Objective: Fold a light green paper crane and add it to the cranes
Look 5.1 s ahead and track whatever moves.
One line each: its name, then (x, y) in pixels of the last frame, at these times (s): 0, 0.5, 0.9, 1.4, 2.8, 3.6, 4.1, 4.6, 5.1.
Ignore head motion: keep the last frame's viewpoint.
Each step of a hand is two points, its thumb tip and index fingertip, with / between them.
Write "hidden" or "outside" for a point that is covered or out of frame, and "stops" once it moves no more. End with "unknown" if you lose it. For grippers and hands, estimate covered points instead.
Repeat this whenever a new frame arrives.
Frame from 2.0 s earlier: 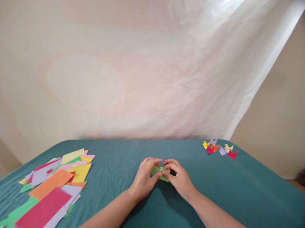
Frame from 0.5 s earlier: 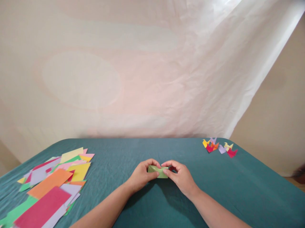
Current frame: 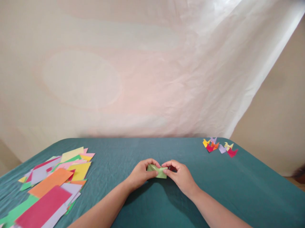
right hand: (165, 170)/(162, 167) (166, 169)/(164, 168) (166, 169)/(164, 169) (164, 172)/(159, 170) (165, 171)/(162, 169) (164, 173)/(161, 169) (163, 174)/(161, 169) (164, 174)/(161, 173) (163, 173)/(159, 175)

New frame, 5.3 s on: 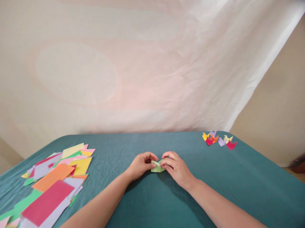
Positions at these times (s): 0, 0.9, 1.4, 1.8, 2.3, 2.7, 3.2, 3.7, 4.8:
light green origami paper: (158, 167) (160, 164) (160, 163) (159, 164) (160, 165) (159, 167) (158, 167) (161, 168) (160, 157)
left hand: (157, 166)/(158, 162) (160, 161)/(160, 158) (159, 160)/(161, 158) (158, 158)/(159, 159) (160, 161)/(162, 162) (159, 160)/(160, 163) (157, 159)/(157, 162) (159, 160)/(160, 160) (154, 159)/(156, 159)
right hand: (163, 165)/(160, 167) (163, 163)/(159, 161) (165, 161)/(165, 164) (165, 161)/(163, 159) (164, 162)/(163, 162) (165, 160)/(165, 163) (168, 157)/(166, 161) (164, 162)/(163, 166) (163, 166)/(161, 159)

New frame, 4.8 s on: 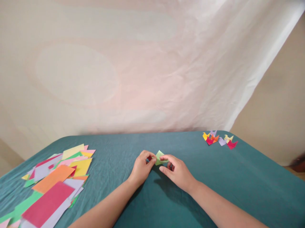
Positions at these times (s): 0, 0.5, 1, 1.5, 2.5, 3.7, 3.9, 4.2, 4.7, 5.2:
light green origami paper: (160, 158) (160, 162) (160, 162) (161, 163) (162, 164) (162, 163) (162, 163) (161, 163) (160, 162) (161, 165)
left hand: (154, 159)/(157, 160) (155, 161)/(159, 158) (157, 161)/(159, 158) (157, 163)/(159, 161) (156, 164)/(161, 161) (156, 163)/(161, 162) (156, 163)/(161, 163) (157, 163)/(161, 164) (157, 164)/(157, 163) (159, 162)/(160, 162)
right hand: (164, 167)/(161, 160) (167, 162)/(165, 157) (167, 161)/(166, 162) (167, 162)/(165, 161) (166, 162)/(164, 163) (164, 166)/(161, 162) (164, 167)/(161, 163) (162, 167)/(161, 166) (163, 166)/(162, 167) (163, 165)/(162, 164)

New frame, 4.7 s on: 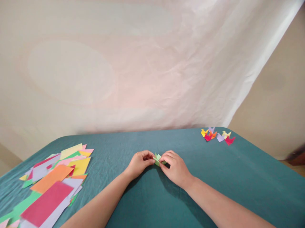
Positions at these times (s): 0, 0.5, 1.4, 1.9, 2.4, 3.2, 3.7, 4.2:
light green origami paper: (158, 160) (159, 162) (160, 164) (160, 161) (158, 162) (161, 164) (162, 167) (162, 167)
left hand: (155, 161)/(155, 160) (157, 159)/(158, 159) (159, 159)/(158, 159) (158, 158)/(157, 159) (155, 153)/(156, 156) (158, 158)/(159, 159) stops

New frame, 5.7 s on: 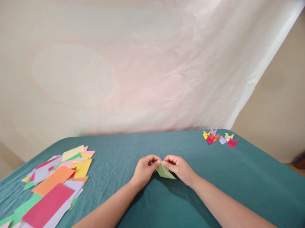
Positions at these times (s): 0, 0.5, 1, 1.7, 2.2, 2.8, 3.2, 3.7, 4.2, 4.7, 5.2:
light green origami paper: (164, 172) (165, 170) (159, 166) (157, 162) (162, 159) (163, 163) (164, 168) (165, 177) (166, 178) stops
left hand: (161, 161)/(162, 164) (161, 162)/(163, 162) (158, 158)/(158, 159) (155, 155)/(154, 153) (164, 165)/(162, 157) (161, 160)/(161, 159) (161, 161)/(163, 161) (163, 163)/(162, 167) (165, 163)/(163, 169) stops
right hand: (163, 163)/(164, 168) (163, 163)/(164, 168) (164, 165)/(163, 165) (163, 166)/(160, 166) (165, 163)/(162, 162) (169, 157)/(167, 155) (167, 159)/(167, 160) (164, 163)/(165, 165) stops

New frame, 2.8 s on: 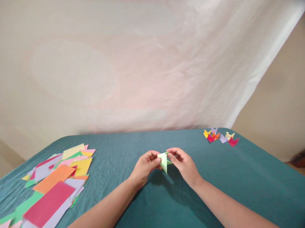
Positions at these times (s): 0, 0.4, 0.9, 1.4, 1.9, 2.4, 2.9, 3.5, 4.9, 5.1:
light green origami paper: (164, 161) (165, 167) (166, 175) (167, 177) (168, 178) (168, 178) (168, 177) (169, 179) (170, 177) (171, 176)
left hand: (162, 158)/(162, 158) (162, 159)/(164, 159) (164, 161)/(163, 165) (166, 162)/(164, 167) (166, 163)/(165, 167) (167, 164)/(165, 168) (166, 164)/(165, 167) (166, 165)/(164, 168) stops
right hand: (170, 155)/(168, 154) (168, 157)/(168, 159) (165, 161)/(166, 163) stops

